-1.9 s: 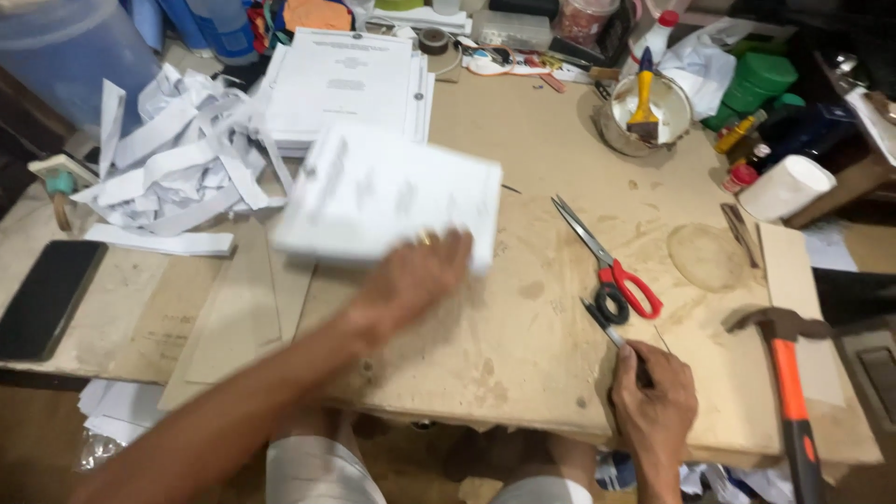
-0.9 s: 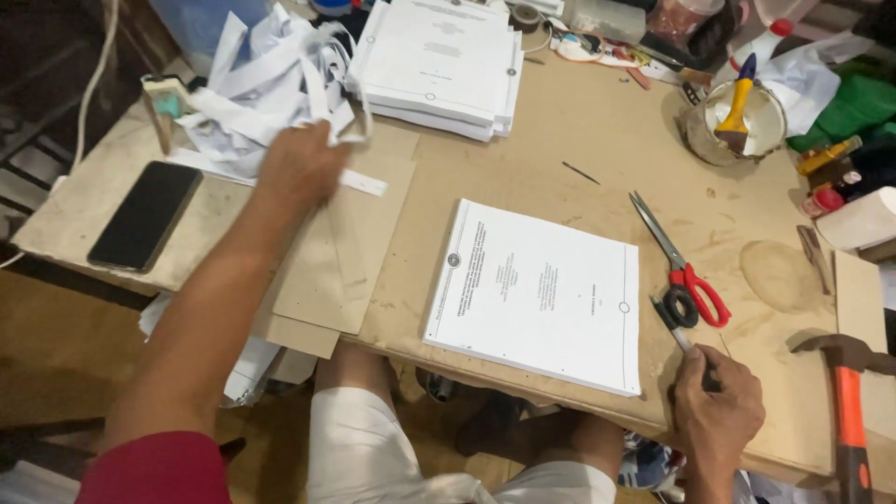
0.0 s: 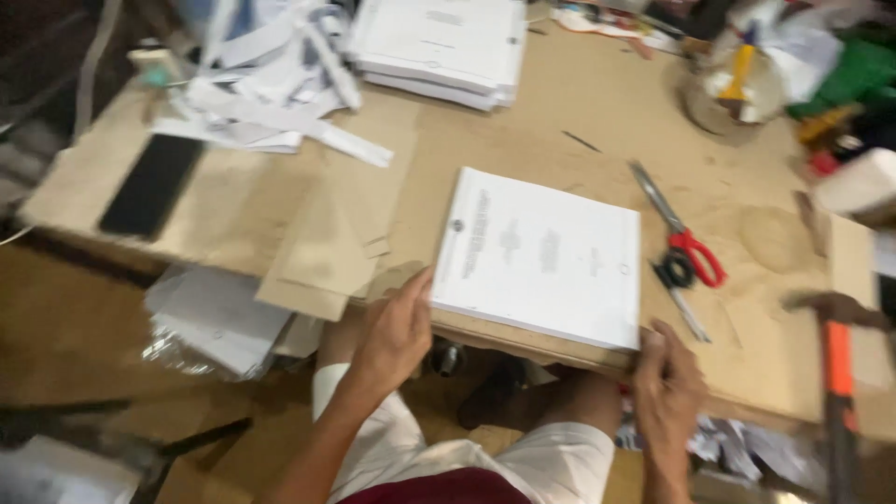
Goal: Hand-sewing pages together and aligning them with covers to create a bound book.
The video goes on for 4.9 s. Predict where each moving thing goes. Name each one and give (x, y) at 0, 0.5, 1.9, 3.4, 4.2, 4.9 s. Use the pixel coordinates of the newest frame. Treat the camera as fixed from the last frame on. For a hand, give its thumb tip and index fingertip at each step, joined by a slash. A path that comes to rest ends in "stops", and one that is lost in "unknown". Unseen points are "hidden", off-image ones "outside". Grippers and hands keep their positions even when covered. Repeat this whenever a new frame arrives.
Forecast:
long thin cardboard strip: (532, 340) (542, 341) (566, 479) (563, 477) (564, 468) (552, 460)
left hand: (424, 295)/(432, 268) (453, 326)/(443, 286) (528, 333)/(521, 304) (532, 325)/(518, 305) (522, 308)/(524, 299) (531, 313)/(526, 298)
right hand: (656, 339)/(652, 324) (665, 359)/(678, 327) outside outside outside outside/(630, 500)

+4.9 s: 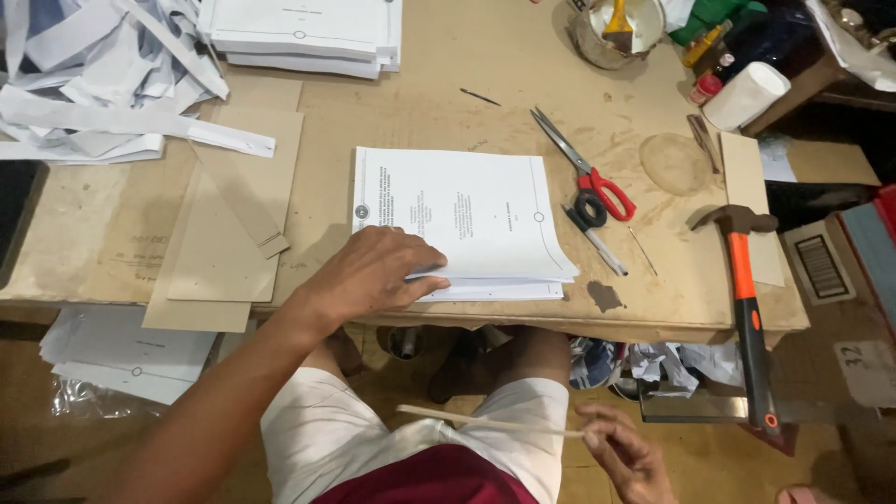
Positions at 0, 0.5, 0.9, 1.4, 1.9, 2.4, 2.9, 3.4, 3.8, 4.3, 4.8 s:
stack of printed white pages: (461, 221) (457, 220) (454, 222) (454, 224) (446, 231) (440, 227) (442, 227) (445, 223) (444, 223) (435, 223) (433, 220)
long thin cardboard strip: (490, 421) (377, 396) (374, 402) (372, 408) (348, 413) (452, 300) (444, 298) (448, 294) (438, 292) (429, 295) (427, 296)
left hand: (442, 282)/(438, 268) (442, 282)/(435, 267) (433, 306)/(432, 271) (427, 309)/(418, 278) (414, 269)/(398, 272) (426, 254)/(398, 263) (428, 263)/(412, 274) (422, 259)/(428, 266) (424, 257)/(424, 260) (419, 264)/(421, 268) (417, 266)/(421, 265)
right hand: (586, 440)/(573, 440) (480, 361)/(477, 368) (473, 369)/(468, 374) (473, 373)/(469, 382) (458, 367)/(455, 372) (561, 295)/(547, 293) (545, 290)/(532, 289) (600, 302)/(590, 281) (531, 296)/(527, 281) (517, 303)/(511, 283) (513, 307)/(507, 289)

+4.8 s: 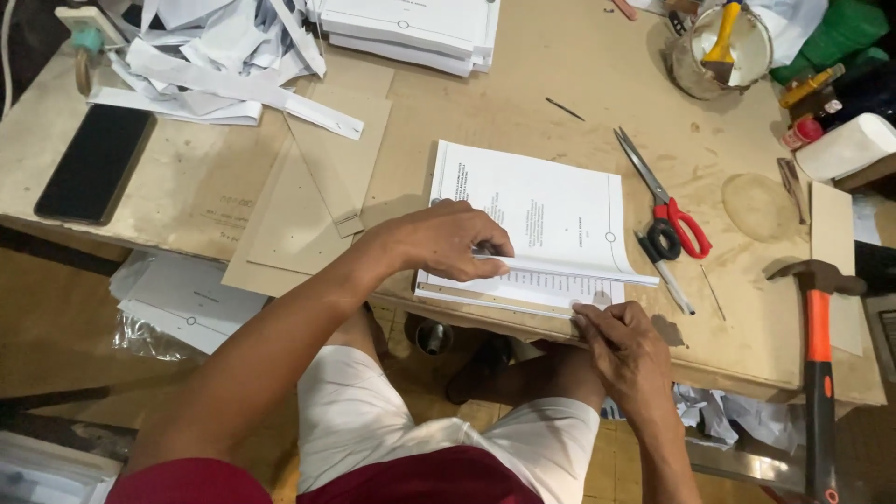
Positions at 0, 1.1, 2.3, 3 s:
stack of printed white pages: (524, 227) (536, 230) (531, 238) (522, 253)
long thin cardboard strip: (498, 300) (541, 307) hidden hidden
left hand: (501, 270)/(500, 269) (499, 286)/(502, 275) (435, 308)/(432, 293) (421, 316)/(416, 297)
right hand: (581, 325)/(577, 307) (566, 377)/(566, 359) (624, 336)/(626, 315) (608, 352)/(618, 337)

